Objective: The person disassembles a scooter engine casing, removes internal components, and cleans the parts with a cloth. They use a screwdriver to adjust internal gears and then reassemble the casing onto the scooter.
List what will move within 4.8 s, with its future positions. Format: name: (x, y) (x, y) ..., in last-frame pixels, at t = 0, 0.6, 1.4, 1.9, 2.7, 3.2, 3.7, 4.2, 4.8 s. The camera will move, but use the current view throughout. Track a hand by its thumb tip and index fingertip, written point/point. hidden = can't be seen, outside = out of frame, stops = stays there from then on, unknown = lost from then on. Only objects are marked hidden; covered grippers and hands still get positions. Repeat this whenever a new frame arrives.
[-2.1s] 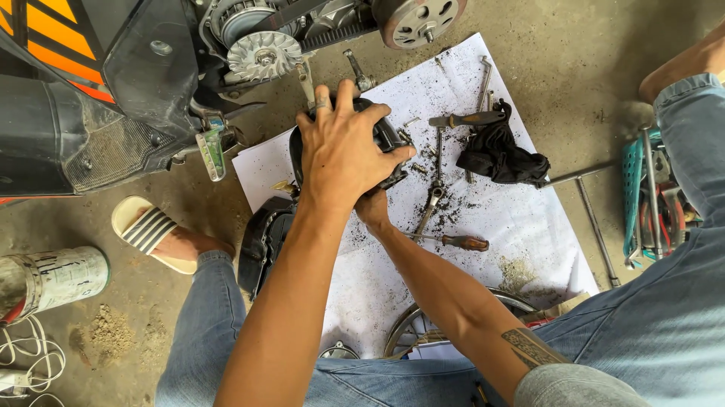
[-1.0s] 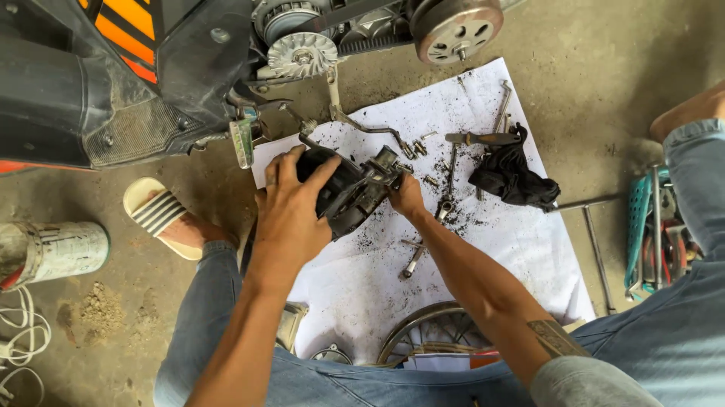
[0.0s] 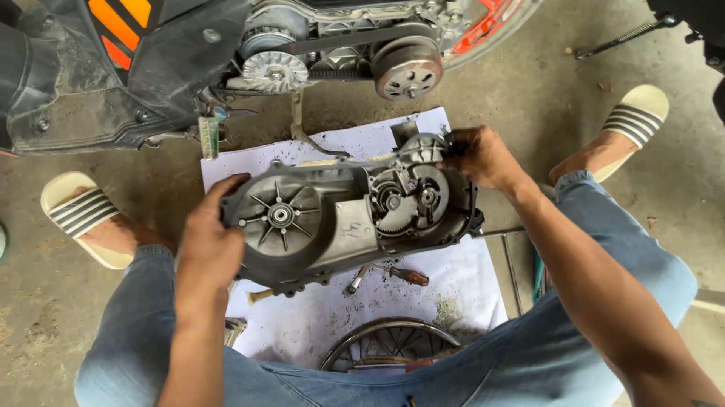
black and grey metal transmission cover: (346, 217) (320, 231) (313, 224) (320, 228) (319, 225) (317, 230) stops
bent metal kick-start lever: hidden (253, 177) (263, 171) (263, 176) (270, 176) (263, 176) (271, 173) (260, 175) (261, 177)
left hand: (235, 235)/(249, 176) (255, 239)/(261, 164) (315, 232)/(332, 184) (353, 233)/(339, 178) (342, 219)/(351, 201) (341, 231)/(348, 189) (352, 222)/(345, 188) (340, 208)/(338, 181) (339, 212)/(336, 182)
right hand: (442, 169)/(443, 156) (411, 161)/(413, 165) (359, 206)/(353, 197) (337, 238)/(344, 221) (339, 230)/(337, 221) (338, 232)/(338, 224) (336, 229)/(334, 228) (332, 237)/(335, 232) (330, 230)/(336, 235)

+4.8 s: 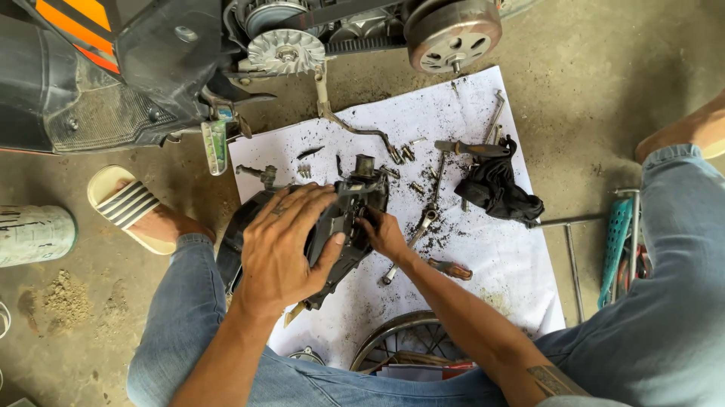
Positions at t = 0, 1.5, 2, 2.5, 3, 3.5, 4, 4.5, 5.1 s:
black and grey metal transmission cover: (334, 234) (324, 245) (325, 252) (332, 234) (341, 220) (348, 212) (347, 222) (366, 202) (365, 202)
bent metal kick-start lever: (267, 176) (274, 185) (268, 207) (278, 178) (294, 157) (305, 154) hidden hidden hidden
left hand: (340, 230)/(337, 194) (342, 251)/(351, 225) (335, 254)/(349, 234) (329, 252)/(352, 227) (350, 220)/(370, 194) (360, 232)/(397, 161) (253, 247)/(267, 191) (283, 222)/(293, 185) (287, 224)/(289, 192)
right hand: (352, 220)/(359, 224) (257, 185)/(271, 181) (259, 213)/(271, 207) (344, 97)/(333, 99) (359, 214)/(363, 211) (392, 198)/(412, 181) (424, 172)/(430, 166) (441, 166)/(443, 157) (432, 164)/(438, 150)

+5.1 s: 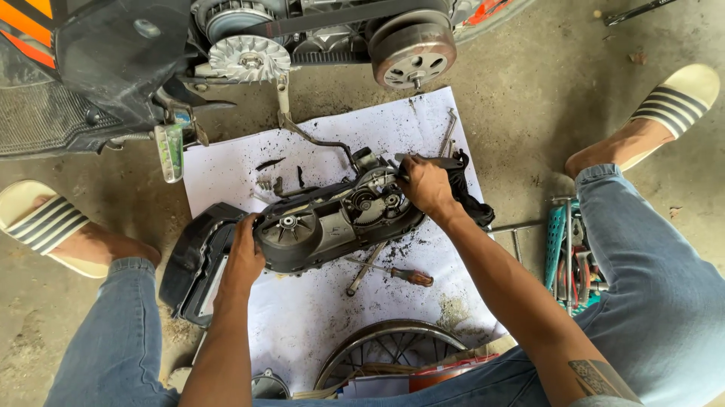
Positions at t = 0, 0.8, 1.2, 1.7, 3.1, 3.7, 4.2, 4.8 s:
black and grey metal transmission cover: (338, 220) (338, 227) (341, 229) (346, 228) (345, 229) (350, 215) (349, 207) (347, 207)
screwdriver with orange-brown handle: (400, 274) (400, 274) (400, 274) (400, 274) (406, 290) (442, 225) (442, 200) (436, 197)
left hand: (255, 245)/(259, 211) (342, 262)/(332, 200) (344, 269)/(335, 203) (358, 273)/(338, 202) (365, 265)/(339, 203) (364, 183)/(350, 179) (369, 168)/(355, 164) (369, 171)/(356, 167)
right hand: (402, 184)/(407, 170) (398, 226)/(406, 216) (391, 219)/(395, 202) (396, 219)/(401, 204) (412, 294)/(408, 281) (420, 225)/(430, 214) (429, 199)/(440, 191) (421, 198)/(430, 188)

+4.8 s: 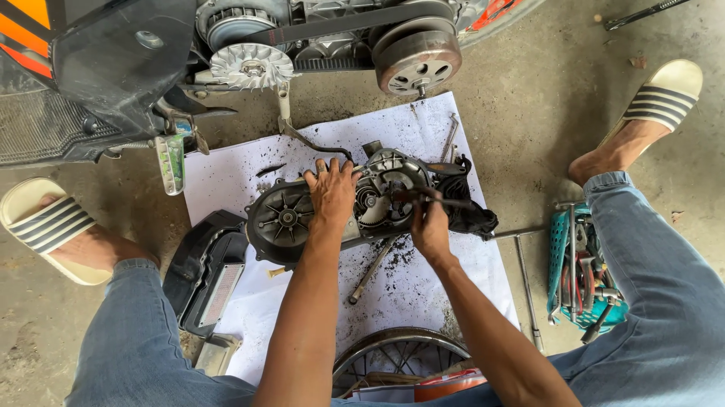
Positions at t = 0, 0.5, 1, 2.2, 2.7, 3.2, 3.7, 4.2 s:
black and grey metal transmission cover: (339, 208) (339, 208) (342, 206) (339, 223) (358, 238) stops
screwdriver with orange-brown handle: (431, 199) (442, 198) (412, 189) (407, 194) (436, 206) (429, 222) (410, 276) (422, 283)
bent metal kick-start lever: hidden hidden hidden (279, 198) (298, 208) (296, 196) (299, 204) (304, 208)
left hand: (361, 171)/(348, 166) (361, 171)/(347, 166) (362, 172)/(351, 167) (268, 198)/(263, 218) (292, 190)/(289, 191) (297, 185)/(291, 186) (285, 186)/(287, 193) (286, 189)/(287, 187)
right hand: (415, 200)/(424, 190) (421, 195)/(431, 185) (395, 206)/(406, 199) (397, 210)/(413, 206) (409, 216)/(427, 218) (406, 223)/(424, 229) (396, 286)/(400, 267) (395, 220)/(415, 222)

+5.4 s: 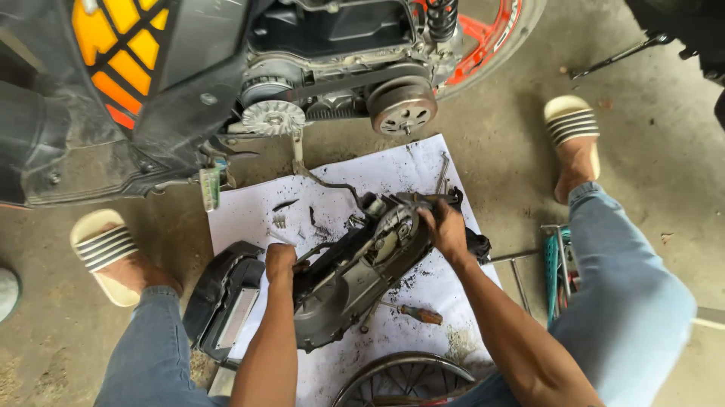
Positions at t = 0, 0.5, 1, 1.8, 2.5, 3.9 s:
black and grey metal transmission cover: (357, 271) (411, 249) (423, 357) (437, 273) (472, 226) (470, 208)
bent metal kick-start lever: (300, 260) (316, 241) (326, 256) (345, 286) (370, 266) (381, 244)
left hand: (292, 244)/(292, 245) (294, 231)/(315, 232) (331, 307)/(369, 288) (330, 294)/(320, 259) (456, 397)/(376, 288) (418, 312)/(388, 265)
right hand: (415, 210)/(431, 212) (446, 80)/(558, 39) unknown

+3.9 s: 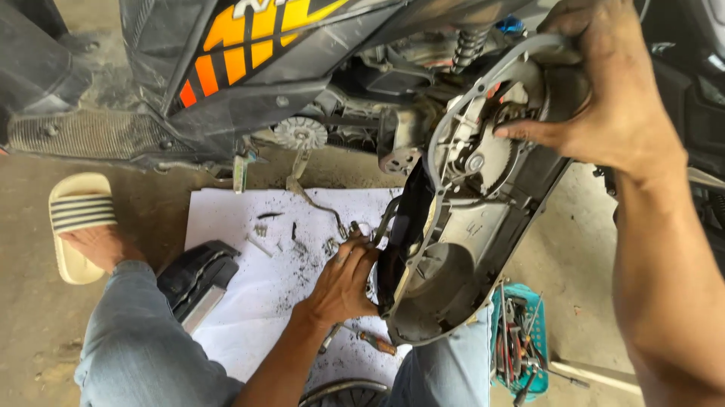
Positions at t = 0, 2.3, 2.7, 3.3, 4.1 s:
black and grey metal transmission cover: (476, 198) hidden (526, 203) (495, 192) (518, 214)
left hand: (392, 301)/(380, 253) (404, 317)/(384, 253) (403, 310)/(386, 252) (404, 324)/(386, 259) (402, 338)/(388, 243)

